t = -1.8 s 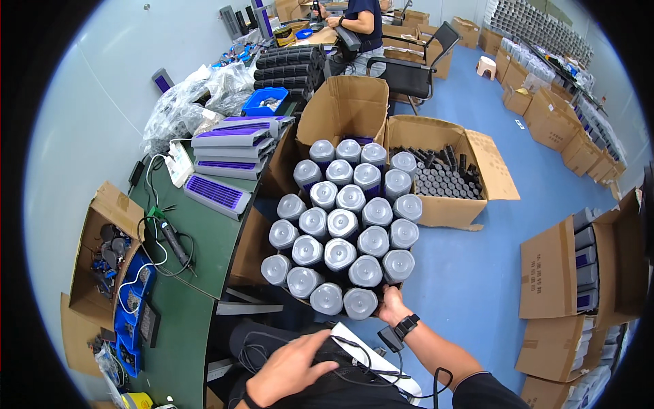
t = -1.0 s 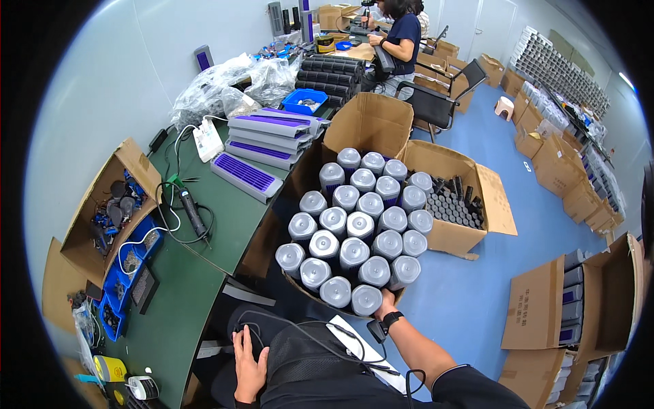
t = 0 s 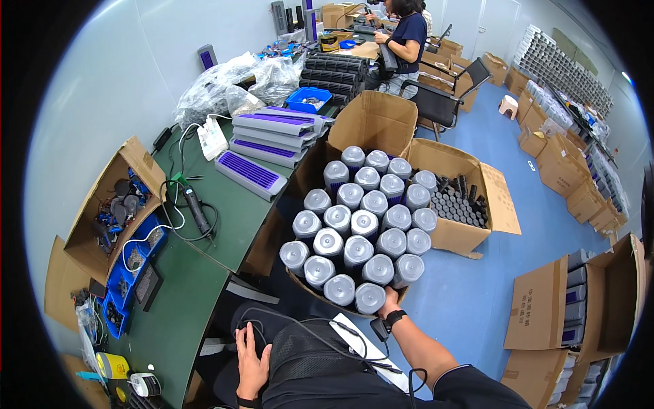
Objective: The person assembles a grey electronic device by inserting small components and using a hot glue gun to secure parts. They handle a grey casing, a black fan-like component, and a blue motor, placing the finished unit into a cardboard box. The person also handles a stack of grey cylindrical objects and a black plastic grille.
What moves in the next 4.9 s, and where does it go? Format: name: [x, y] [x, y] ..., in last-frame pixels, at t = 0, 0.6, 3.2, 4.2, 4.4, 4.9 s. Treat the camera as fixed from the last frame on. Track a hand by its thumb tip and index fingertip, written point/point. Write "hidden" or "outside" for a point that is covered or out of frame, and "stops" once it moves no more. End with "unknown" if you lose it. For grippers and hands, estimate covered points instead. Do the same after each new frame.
grey tower fan unit with purple grille: [407, 271] [407, 271] [404, 263] [398, 259] [400, 250] [393, 259]
right hand: [382, 288]/[377, 286] [383, 286]/[377, 286] [398, 282]/[389, 282] [398, 275]/[387, 272] [400, 270]/[380, 269] [392, 278]/[382, 284]

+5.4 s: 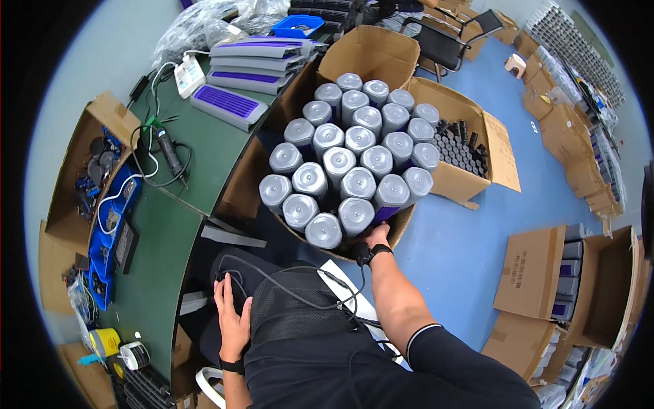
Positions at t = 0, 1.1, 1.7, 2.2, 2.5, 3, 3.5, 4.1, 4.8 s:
grey plastic fan casing half: hidden hidden outside outside outside outside [258, 404] outside outside
right hand: [383, 218]/[370, 217] [408, 179]/[367, 173] [217, 371]/[192, 358] [212, 384]/[190, 377] [226, 398]/[218, 393] [237, 401]/[225, 393] [233, 402]/[223, 396] outside/[240, 399] outside

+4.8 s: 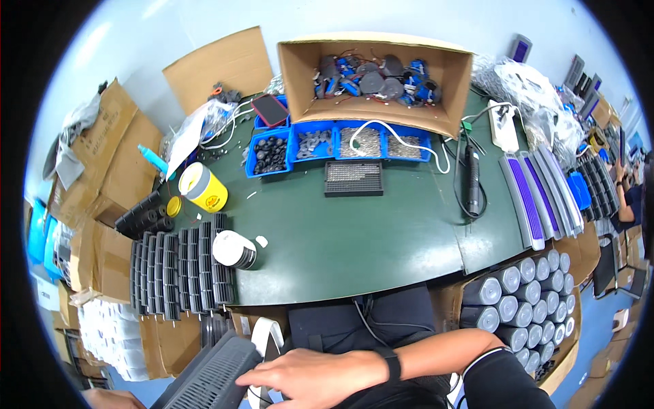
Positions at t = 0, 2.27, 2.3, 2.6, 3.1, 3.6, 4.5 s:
grey plastic fan casing half: [209, 380] [382, 203] [385, 203] [381, 205] [376, 198] [372, 210] [366, 211]
grey plastic fan casing half: hidden [381, 250] [396, 250] [372, 250] [370, 244] [372, 251] [383, 251]
black cylindrical fan rotor: hidden hidden hidden hidden hidden [183, 246] [318, 245]
left hand: outside [369, 239]/[361, 213] [369, 241]/[359, 212] [228, 289]/[199, 267] [235, 285]/[198, 261] [202, 283]/[176, 265] [273, 275]/[280, 238]
right hand: outside/[247, 392] [436, 234]/[447, 191] [439, 233]/[449, 190] [441, 234]/[447, 192] [443, 243]/[443, 196] [443, 238]/[437, 191] [435, 233]/[435, 192]

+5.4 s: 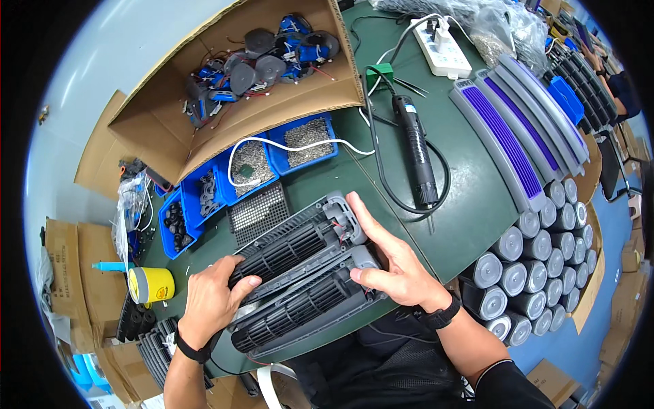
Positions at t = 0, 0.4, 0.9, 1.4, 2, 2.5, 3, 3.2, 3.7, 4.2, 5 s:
grey plastic fan casing half: [298, 245] [299, 244] [299, 244] [300, 244] [300, 243] [306, 237] [308, 249] [311, 249] [282, 244] [286, 244] [292, 245]
grey plastic fan casing half: [309, 310] [312, 308] [312, 308] [313, 309] [307, 310] [302, 308] [309, 311] [311, 311] [305, 297] [312, 297] [315, 296]
black cylindrical fan rotor: [281, 255] [278, 254] [277, 253] [277, 254] [283, 252] [296, 242] [299, 254] [302, 253] [275, 250] stops
black cylindrical fan rotor: [293, 313] [293, 313] [293, 313] [293, 313] [293, 313] [293, 313] [293, 313] [293, 313] [299, 303] [303, 300] [301, 296]
left hand: [259, 278]/[239, 265] [257, 279]/[239, 266] [257, 279]/[239, 265] [256, 278]/[238, 264] [261, 271]/[245, 256] [273, 267]/[255, 247] [279, 277]/[260, 259] [278, 276]/[262, 258] [276, 330]/[266, 315] [286, 327]/[272, 302] [281, 322]/[263, 297]
right hand: [357, 276]/[351, 199] [354, 279]/[352, 201] [354, 278]/[352, 201] [353, 278]/[351, 201] [360, 283]/[352, 203] [370, 271]/[365, 190] [380, 284]/[365, 208] [381, 281]/[365, 208] [368, 260]/[353, 187] [357, 268]/[342, 193] [352, 266]/[339, 193]

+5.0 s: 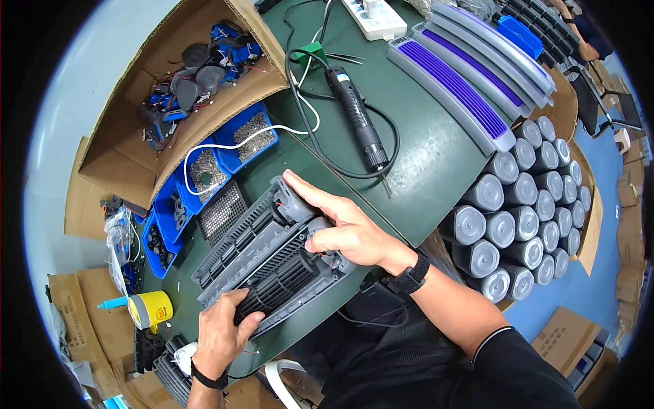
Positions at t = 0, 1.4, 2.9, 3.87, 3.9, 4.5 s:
grey plastic fan casing half: [283, 283] [280, 282] [287, 285] [299, 276] stops
black cylindrical fan rotor: [276, 286] [290, 282] [274, 292] stops
small black round bearing cap: hidden hidden hidden [213, 334] [214, 335] [231, 325]
left hand: [264, 316]/[242, 295] [286, 309]/[261, 290] [167, 248]/[165, 240] [219, 333]/[217, 320] [220, 333]/[218, 321] [245, 324]/[237, 316]
right hand: [312, 247]/[287, 178] [314, 239]/[290, 171] [331, 238]/[305, 166] [332, 232]/[310, 157] [332, 232]/[311, 157] [332, 234]/[315, 153]

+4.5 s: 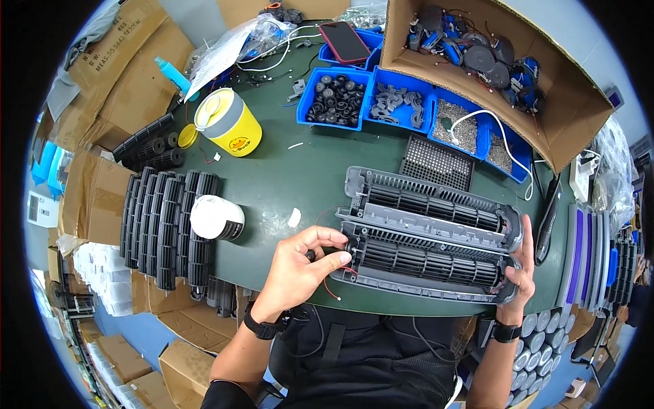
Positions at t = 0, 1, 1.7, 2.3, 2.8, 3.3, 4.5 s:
small black round bearing cap: [311, 255] [314, 252] [312, 253] [315, 253] [297, 248] [345, 190] [358, 195]
left hand: [348, 256]/[345, 240] [350, 257]/[345, 243] [346, 254]/[344, 243] [350, 253]/[348, 240] [318, 252]/[320, 225] [340, 192]/[341, 181] [352, 200]/[350, 184]

